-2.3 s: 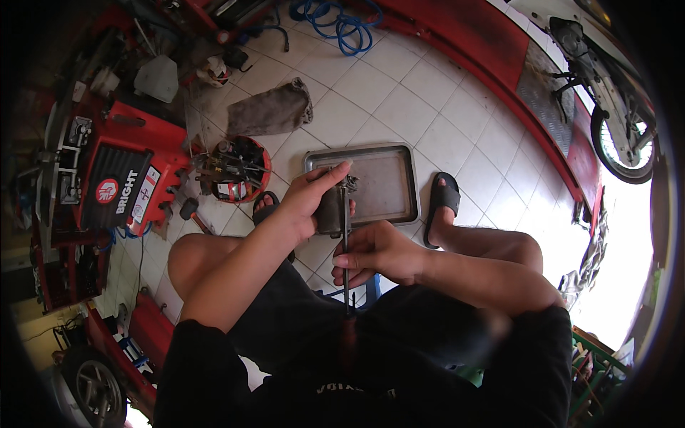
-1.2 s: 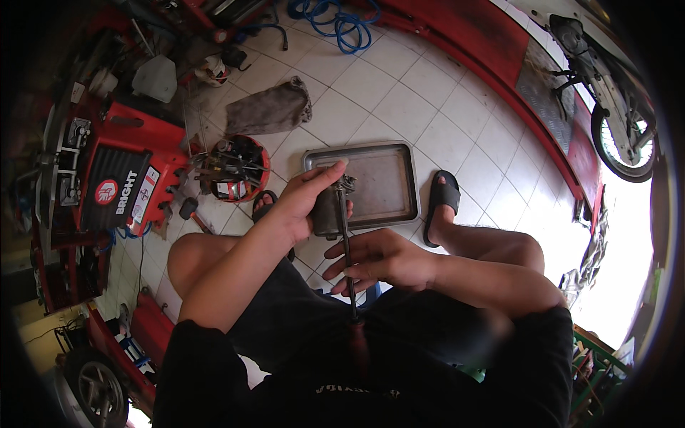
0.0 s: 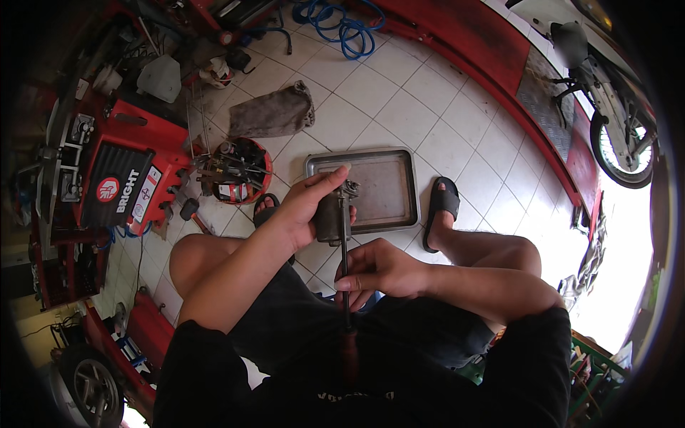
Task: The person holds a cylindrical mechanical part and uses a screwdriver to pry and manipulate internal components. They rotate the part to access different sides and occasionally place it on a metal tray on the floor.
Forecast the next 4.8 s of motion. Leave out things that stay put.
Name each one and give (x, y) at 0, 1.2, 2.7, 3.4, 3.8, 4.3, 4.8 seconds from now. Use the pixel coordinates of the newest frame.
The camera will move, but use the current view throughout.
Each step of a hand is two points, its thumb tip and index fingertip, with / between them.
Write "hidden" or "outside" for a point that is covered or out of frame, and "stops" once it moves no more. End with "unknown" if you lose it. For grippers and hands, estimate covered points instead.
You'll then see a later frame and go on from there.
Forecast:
dark cylindrical starter motor: (333, 213) (335, 212) (292, 150) (253, 153) (264, 153) (298, 153) (338, 151)
long red-handled screwdriver: (346, 287) (351, 288) (359, 243) (356, 245) (363, 246) (388, 176) (397, 192)
left hand: (343, 167)/(342, 182) (344, 165)/(347, 181) (269, 104)/(284, 120) (223, 108)/(246, 119) (235, 105)/(258, 119) (276, 101)/(306, 120) (307, 134)/(333, 133)
right hand: (339, 285)/(338, 283) (342, 296)/(342, 293) (349, 237)/(350, 240) (340, 242)/(341, 248) (343, 241)/(342, 248) (384, 156)/(370, 174) (392, 178)/(370, 198)

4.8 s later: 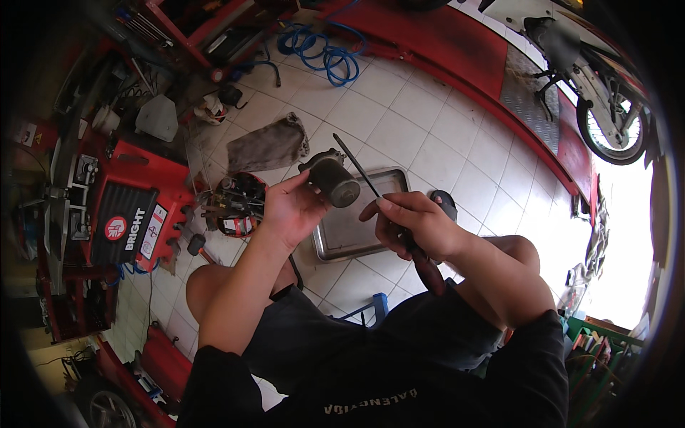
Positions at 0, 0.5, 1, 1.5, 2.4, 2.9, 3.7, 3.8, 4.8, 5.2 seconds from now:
dark cylindrical starter motor: (333, 180) (333, 197) (297, 200) (313, 196) (276, 181) (284, 191) (298, 187) (297, 187) (290, 190) (279, 186)
long red-handled screwdriver: (390, 213) (416, 208) (474, 148) (448, 164) (368, 161) (366, 195) (357, 249) stops
left hand: (303, 167)/(327, 164) (309, 169)/(356, 163) (289, 160)/(316, 162) (293, 158)/(318, 167) (255, 153)/(277, 152) (259, 160)/(288, 162) (272, 157)/(294, 161) (271, 157)/(292, 162) (268, 153)/(291, 158) (253, 152)/(272, 155)
right hand: (384, 200)/(366, 221) (408, 180)/(387, 210) (491, 100)/(457, 115) (459, 117)/(425, 132) (363, 166)/(355, 184) (370, 204)/(358, 218) (369, 249)/(364, 279) (368, 251)/(364, 280) (361, 247)/(359, 279) (347, 244)/(349, 272)

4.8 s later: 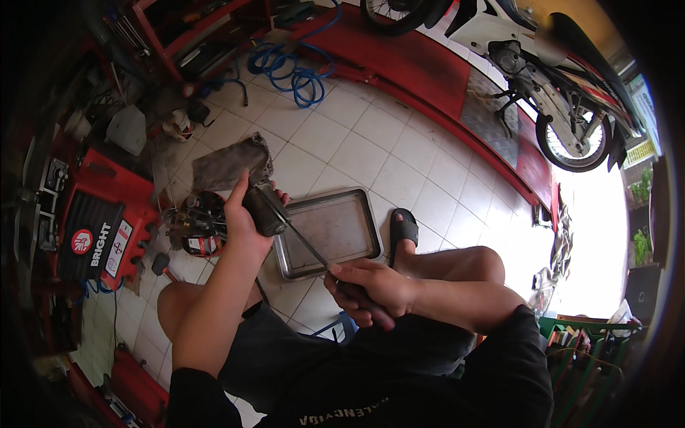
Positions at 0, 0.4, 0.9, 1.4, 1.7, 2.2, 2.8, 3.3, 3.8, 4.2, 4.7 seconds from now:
dark cylindrical starter motor: (264, 209) (252, 204) (261, 199) (260, 199) (261, 197) (288, 214) (303, 233) (309, 247) stops
long red-handled screwdriver: (327, 266) (330, 266) (326, 245) (329, 230) (327, 227) (329, 268) (329, 289) (336, 302) (332, 310) stops
left hand: (244, 171)/(265, 177) (228, 170)/(245, 174) (241, 163)/(249, 170) (239, 165)/(243, 167) (246, 164)/(243, 169) (288, 179)/(287, 189) (307, 199)/(305, 208) (308, 210)/(310, 223) (308, 212)/(316, 227) (304, 210)/(318, 228) (301, 210)/(316, 226)
right hand: (338, 262)/(337, 292) (323, 259)/(325, 286) (332, 250)/(338, 271) (338, 242)/(347, 243) (340, 245)/(339, 239) (327, 278)/(328, 282) (326, 296)/(322, 296) (328, 308)/(324, 303) (323, 306)/(333, 303) (322, 310)/(320, 305) (322, 319)/(322, 314)

